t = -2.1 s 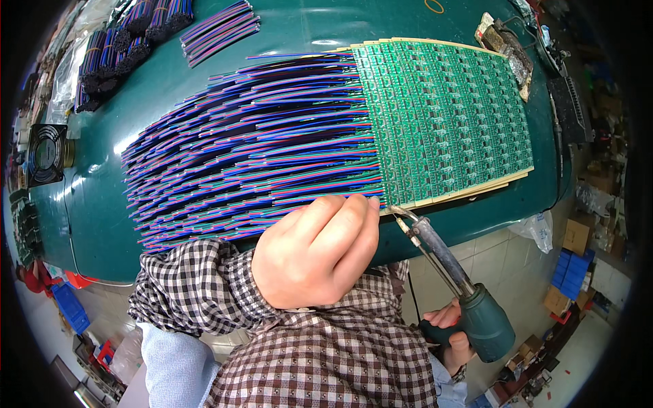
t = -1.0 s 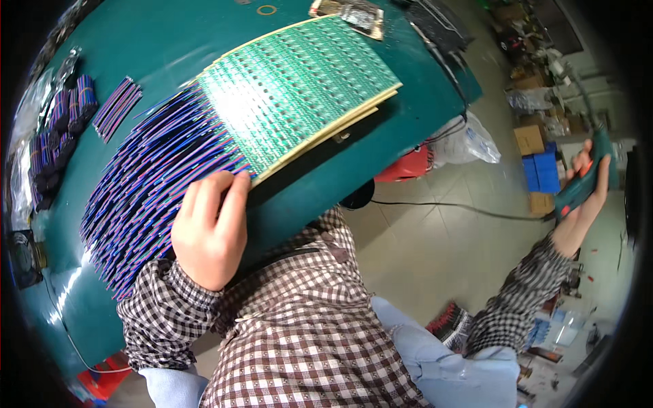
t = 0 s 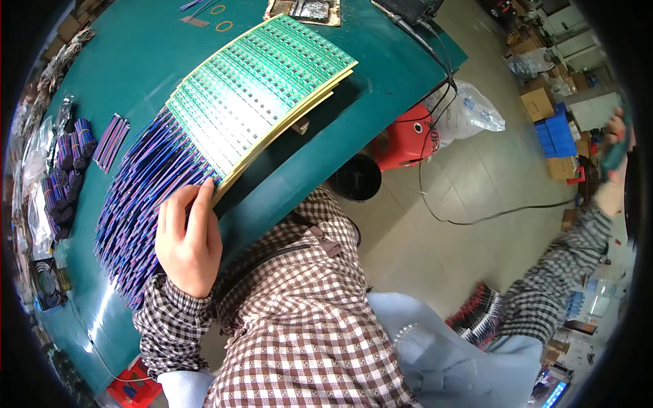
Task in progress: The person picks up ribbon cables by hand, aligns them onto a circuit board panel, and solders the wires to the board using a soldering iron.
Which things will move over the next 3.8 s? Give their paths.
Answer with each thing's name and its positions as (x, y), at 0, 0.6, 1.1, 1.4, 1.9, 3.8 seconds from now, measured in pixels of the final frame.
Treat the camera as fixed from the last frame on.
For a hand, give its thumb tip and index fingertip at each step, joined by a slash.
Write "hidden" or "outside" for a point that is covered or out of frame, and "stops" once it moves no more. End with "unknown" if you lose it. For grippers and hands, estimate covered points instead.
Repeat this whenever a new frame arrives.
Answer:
green soldering gun: (617, 151) (418, 73) (418, 76) (394, 54) (426, 74) hidden
left hand: (198, 207)/(206, 181) (153, 211)/(142, 191) (135, 137)/(132, 135) (133, 133)/(130, 130) (102, 123)/(105, 117) (93, 124)/(91, 116)

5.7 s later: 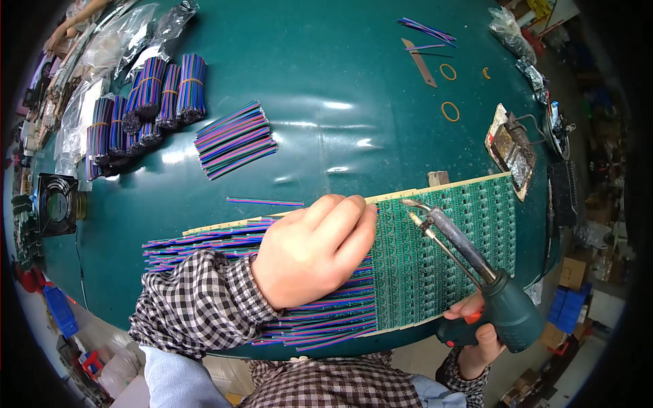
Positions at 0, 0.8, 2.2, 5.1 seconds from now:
green soldering gun: (498, 287) (477, 283) (478, 283) (480, 288)
right hand: (489, 330)/(479, 287) (461, 324)/(459, 295) (464, 325)/(465, 284) (465, 332)/(466, 290)

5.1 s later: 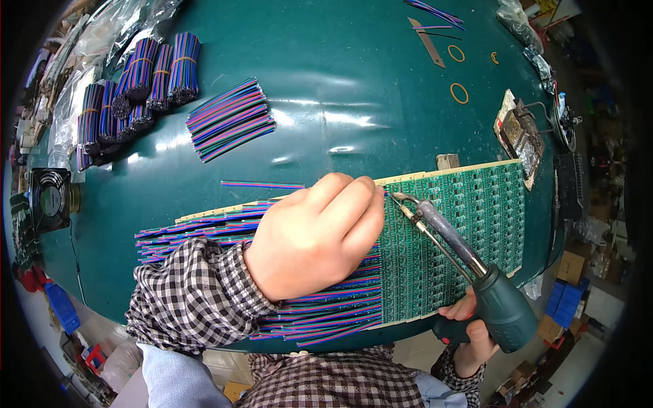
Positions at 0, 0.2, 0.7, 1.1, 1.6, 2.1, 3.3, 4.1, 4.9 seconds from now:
green soldering gun: (488, 279) (487, 279) (493, 281) (508, 277) (507, 281) (507, 287) (490, 287) (481, 281) (486, 284)
multicolored ribbon cable: hidden hidden hidden hidden (271, 144) (238, 102) (386, 203) stops
left hand: (353, 230)/(374, 192) (352, 230)/(374, 192) (353, 229)/(374, 191) (279, 168)/(298, 146) (257, 146)/(249, 141) (234, 121)/(241, 102) (357, 233)/(379, 204) stops
right hand: (473, 325)/(473, 281) (473, 324)/(469, 281) (478, 325)/(475, 281) (497, 318)/(490, 277) (496, 322)/(489, 282) (494, 327)/(489, 286) (475, 333)/(476, 288) (465, 326)/(471, 282) (470, 329)/(470, 286)

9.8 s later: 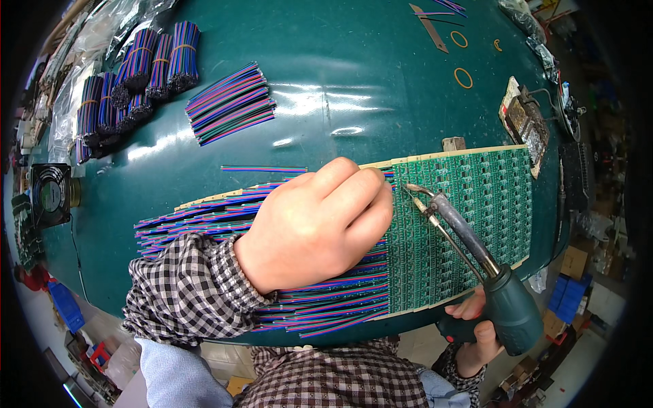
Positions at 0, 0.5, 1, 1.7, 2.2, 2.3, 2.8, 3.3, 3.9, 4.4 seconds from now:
green soldering gun: (498, 279) (509, 279) (515, 277) (514, 275) (512, 275) (513, 275) (514, 281) (516, 276) (519, 278) (524, 280)
multicolored ribbon cable: (392, 187) (389, 185) (338, 185) (338, 185) (338, 185) (338, 185) (338, 185) (338, 185) (338, 185) hidden
multicolored ribbon cable: hidden hidden (265, 127) (264, 128) (261, 131) (264, 136) (250, 121) (251, 131) (222, 125) (395, 196)
left hand: (360, 217)/(384, 189) (349, 220)/(380, 188) (253, 131)/(249, 123) (254, 130)/(246, 127) (252, 132)/(241, 129) (254, 140)/(245, 135) (236, 125)/(242, 105) (239, 133)/(239, 131) (230, 126)/(233, 115) (377, 217)/(399, 198)
right hand: (482, 326)/(481, 281) (496, 325)/(490, 281) (506, 314)/(498, 280) (506, 313)/(496, 279) (506, 312)/(494, 279) (507, 312)/(496, 278) (502, 320)/(495, 282) (506, 316)/(498, 280) (508, 319)/(500, 282) (516, 321)/(510, 282)

